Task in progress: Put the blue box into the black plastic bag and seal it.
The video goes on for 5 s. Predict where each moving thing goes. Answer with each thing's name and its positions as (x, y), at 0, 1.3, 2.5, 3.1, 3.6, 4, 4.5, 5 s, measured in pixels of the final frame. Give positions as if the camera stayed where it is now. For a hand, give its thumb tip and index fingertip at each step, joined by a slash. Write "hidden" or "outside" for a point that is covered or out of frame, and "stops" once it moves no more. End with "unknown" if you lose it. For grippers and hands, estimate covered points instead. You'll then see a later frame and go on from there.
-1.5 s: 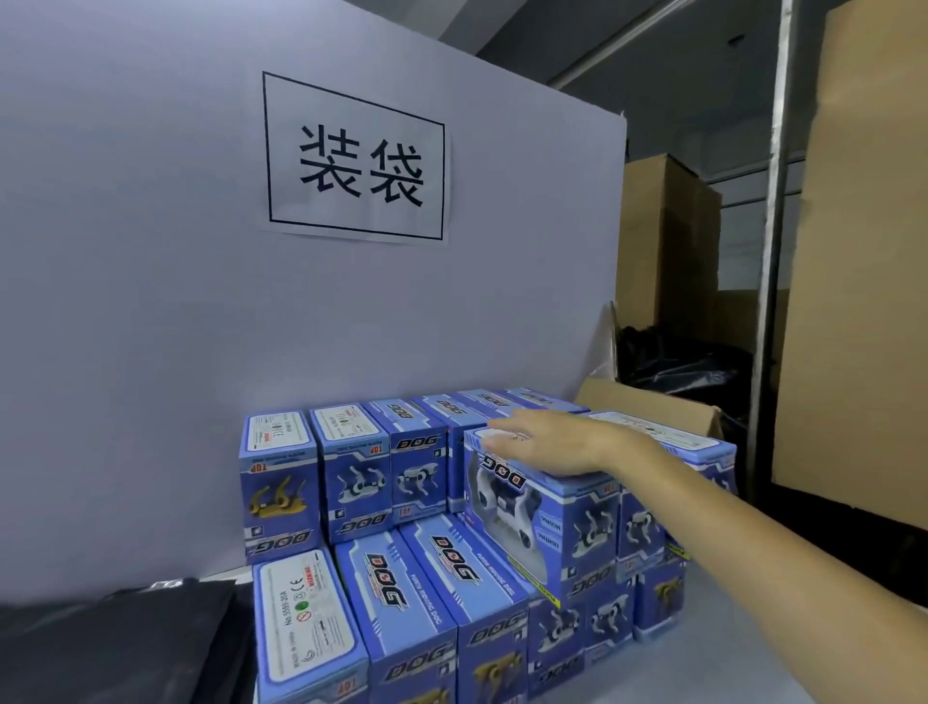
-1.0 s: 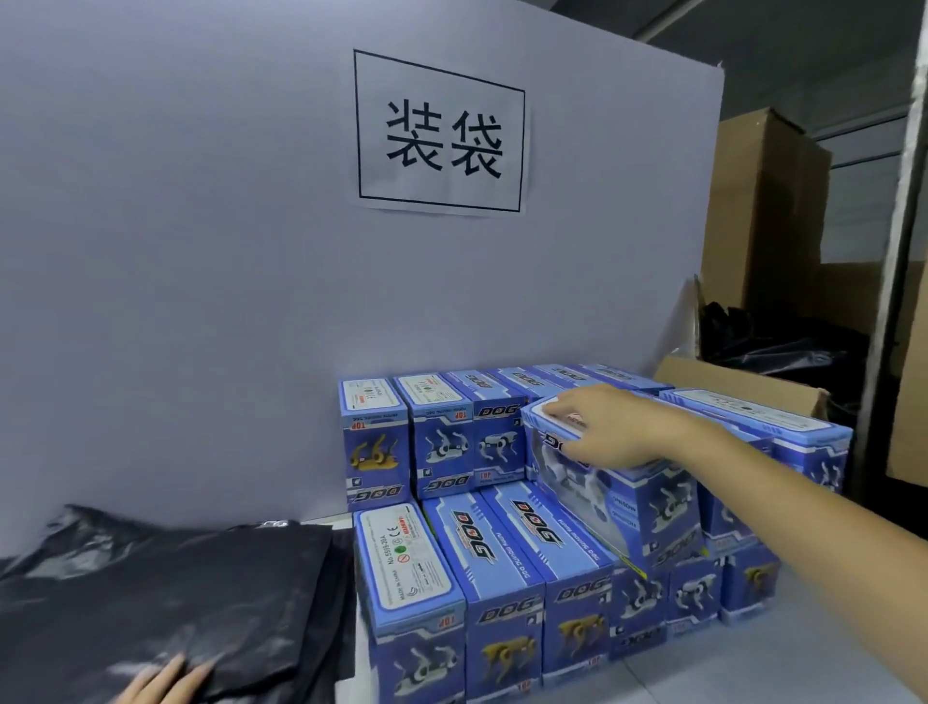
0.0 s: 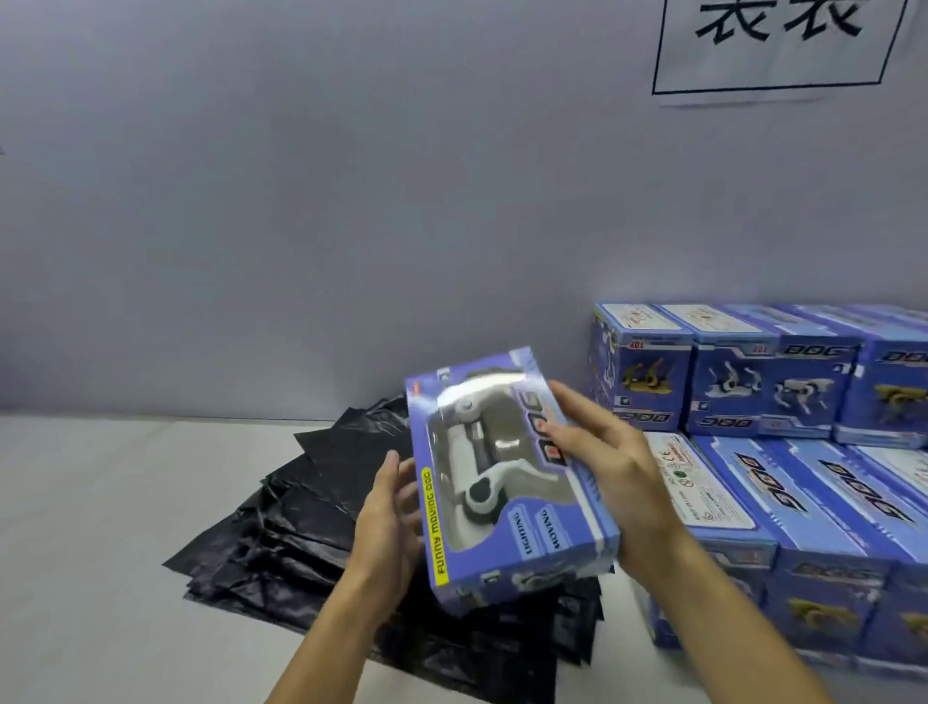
blue toy dog box: (508, 479) (567, 424) (700, 378) (686, 387) (609, 408) (544, 442) (502, 498) (492, 575)
black plastic bag: (362, 472) (424, 508) (465, 397) (506, 545) (441, 524) (415, 522) (378, 497) (419, 460)
left hand: (403, 453)/(447, 466) (420, 528)/(357, 511) (548, 442)/(548, 426) (509, 509)/(521, 492) (468, 480)/(463, 464) (462, 575)/(478, 516) (415, 532)/(427, 529) (393, 489)/(397, 498)
right hand: (549, 428)/(540, 383) (564, 484)/(639, 419) (740, 417)/(771, 419) (716, 425)/(758, 422) (638, 449)/(672, 417) (588, 460)/(601, 448) (585, 470)/(554, 476) (552, 488)/(523, 535)

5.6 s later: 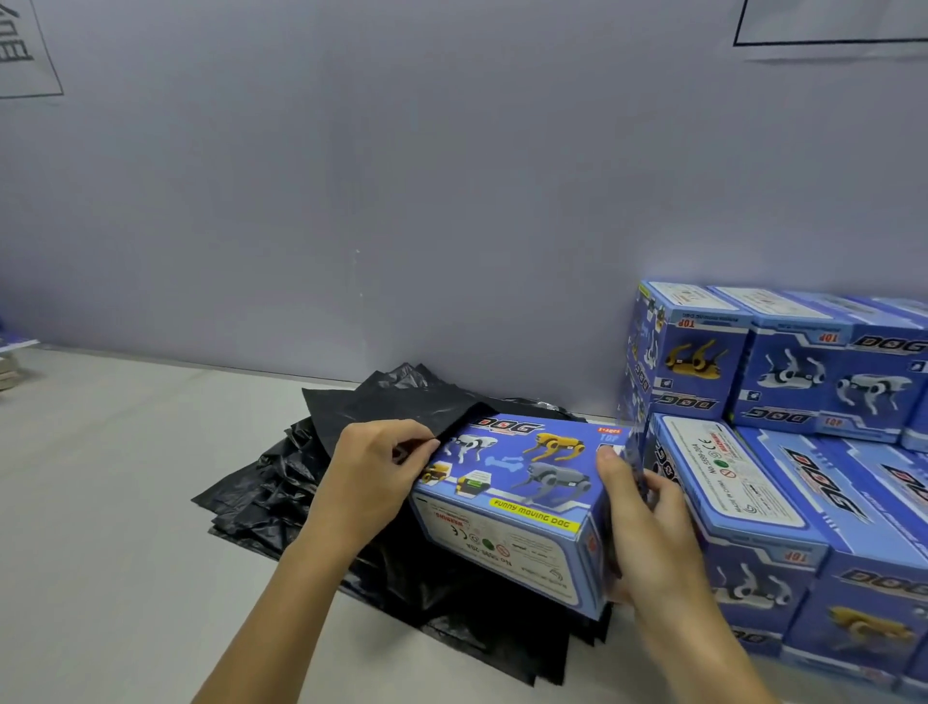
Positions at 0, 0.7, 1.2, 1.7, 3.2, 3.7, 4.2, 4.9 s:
black plastic bag: (392, 421) (438, 413) (469, 416) (451, 423) (516, 468) (485, 475) (480, 481) (468, 489)
left hand: (431, 442)/(432, 443) (432, 438)/(442, 435) (460, 425)/(475, 430) (437, 418)/(426, 438) (484, 452)/(495, 466) (441, 425)/(420, 430) (475, 514)/(497, 514) (349, 525)/(414, 535)
right hand: (604, 448)/(617, 462) (564, 478)/(596, 503) (569, 476)/(610, 489) (546, 482)/(595, 474) (639, 462)/(621, 412) (548, 532)/(560, 544) (559, 507)/(536, 480) (614, 566)/(543, 558)

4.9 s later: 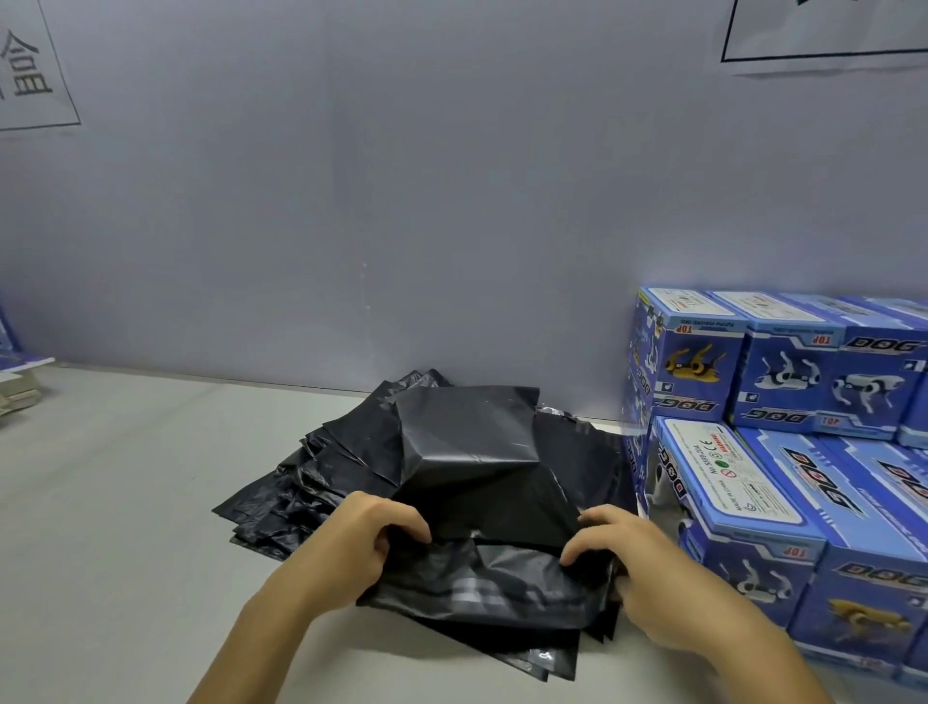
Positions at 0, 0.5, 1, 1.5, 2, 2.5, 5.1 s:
black plastic bag: (478, 494) (473, 476) (483, 472) (476, 490) (478, 480) (476, 481) hidden
left hand: (366, 530)/(428, 539) (405, 564)/(437, 533) (393, 462)/(416, 463) (388, 466)/(369, 514) (401, 493)/(390, 478) (410, 482)/(432, 481) unknown
right hand: (621, 565)/(553, 559) (610, 510)/(576, 508) (593, 480)/(580, 484) (581, 482)/(582, 524) (551, 505)/(567, 496) (529, 497)/(522, 482) unknown

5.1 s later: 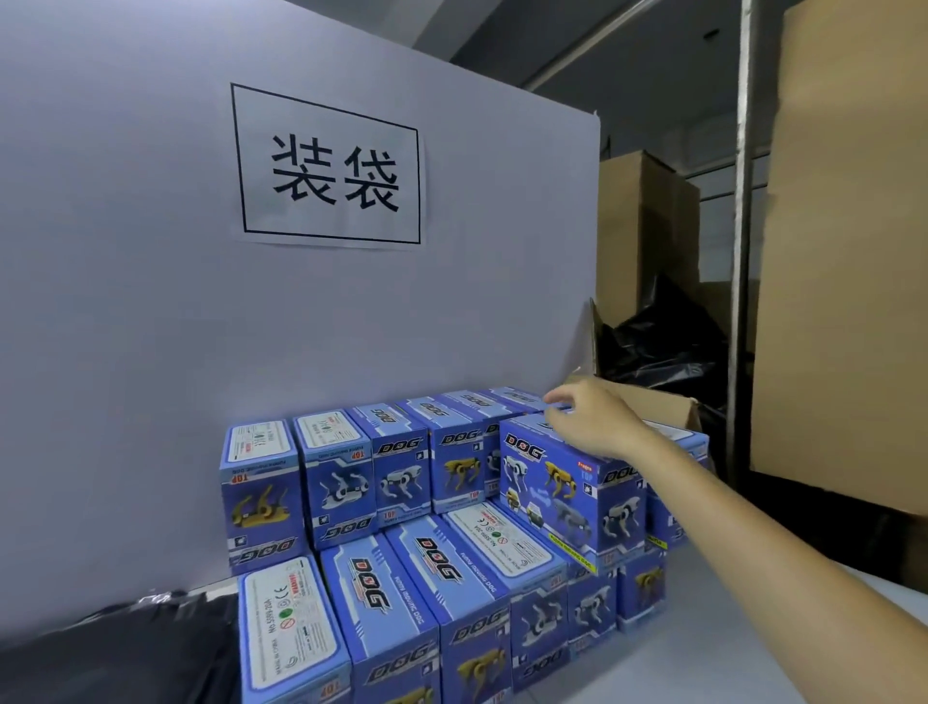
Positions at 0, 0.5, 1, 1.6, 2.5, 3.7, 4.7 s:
blue toy dog box: hidden hidden hidden outside outside (104, 605) (50, 668)
black plastic bag: (123, 653) (123, 653) (123, 653) (123, 653) outside outside outside

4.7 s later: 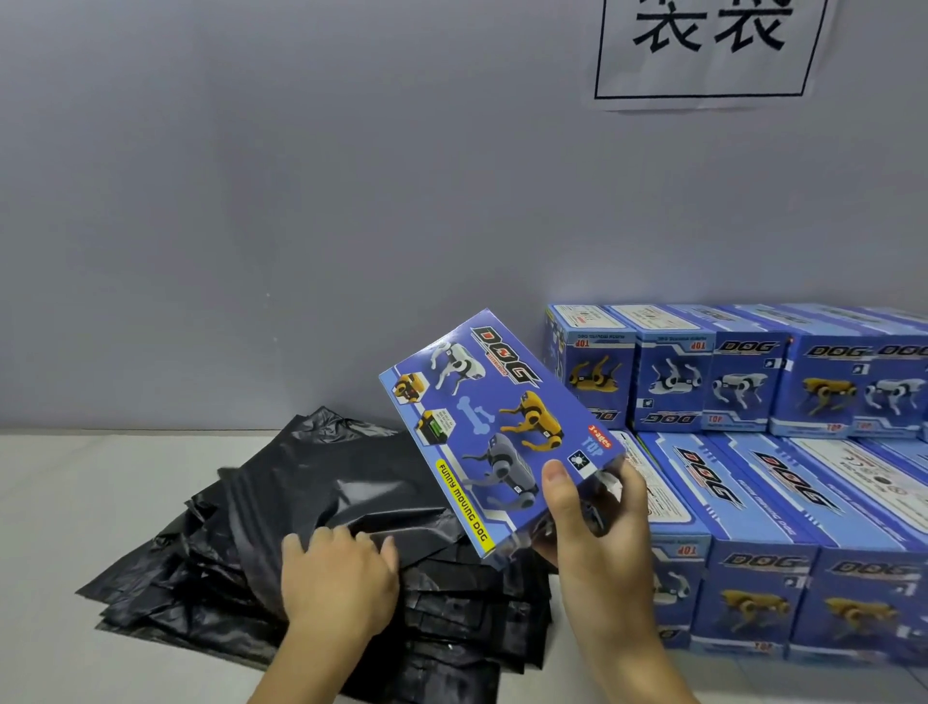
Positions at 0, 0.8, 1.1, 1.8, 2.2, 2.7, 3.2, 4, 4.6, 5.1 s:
blue toy dog box: (500, 435) (466, 471) (459, 493) (399, 627) (403, 585) (433, 556) (441, 555) (467, 570) (420, 524) (425, 557)
black plastic bag: (341, 508) (329, 526) (310, 526) (376, 479) (363, 465) (320, 467) (328, 464) (395, 463) (365, 441) (436, 478)
left hand: (386, 535)/(367, 543) (381, 541)/(391, 517) (389, 600)/(382, 519) (321, 512)/(326, 509) (321, 495)/(326, 499) (356, 490)/(366, 489) (373, 498)/(385, 490) (435, 506)/(467, 486) (341, 436)/(371, 448) (403, 485)/(413, 496)
right hand: (548, 474)/(573, 441) (529, 470)/(536, 468) (523, 482)/(514, 493) (466, 552)/(439, 599) (488, 502)/(484, 539) (477, 513)/(503, 534) (472, 523)/(511, 542) (474, 525)/(503, 530) (429, 487)/(450, 467) (451, 540)/(478, 497)

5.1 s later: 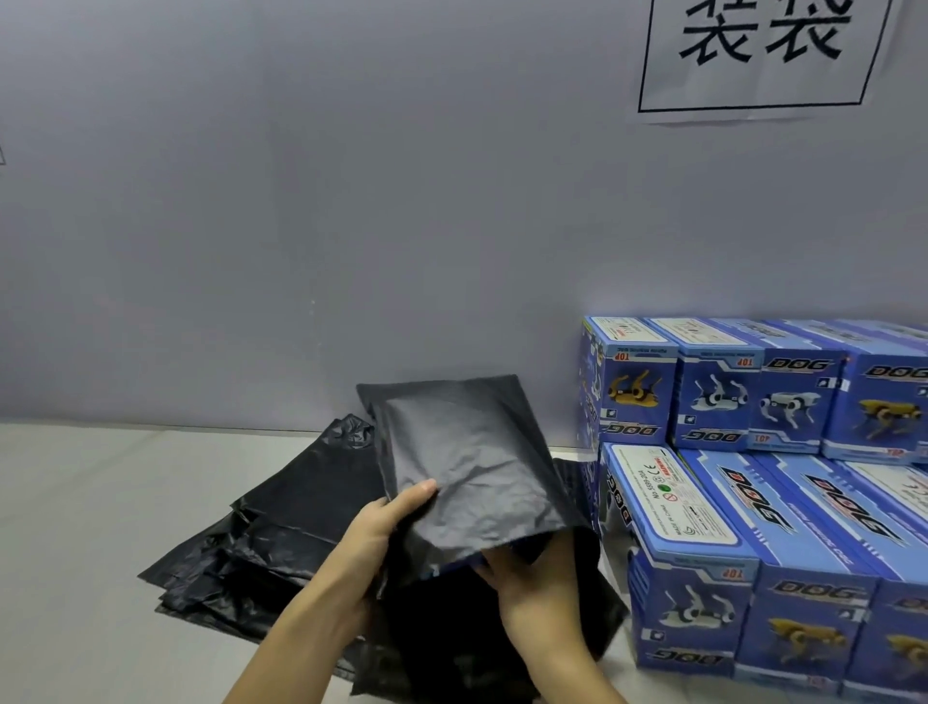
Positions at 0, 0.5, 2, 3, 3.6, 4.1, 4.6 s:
black plastic bag: (471, 486) (472, 501) (431, 543) (426, 508) (436, 519) (433, 526) (428, 521)
left hand: (443, 492)/(450, 502) (434, 500)/(441, 507) (290, 568)/(358, 565) (349, 566)/(346, 555) (335, 481)/(364, 498) (355, 530)/(330, 555) (360, 524)/(345, 546)
right hand: (486, 549)/(514, 507) (413, 587)/(488, 596) (568, 597)/(493, 562) (516, 553)/(509, 549) (552, 500)/(537, 544) (515, 529)/(509, 579) (506, 557)/(490, 551)

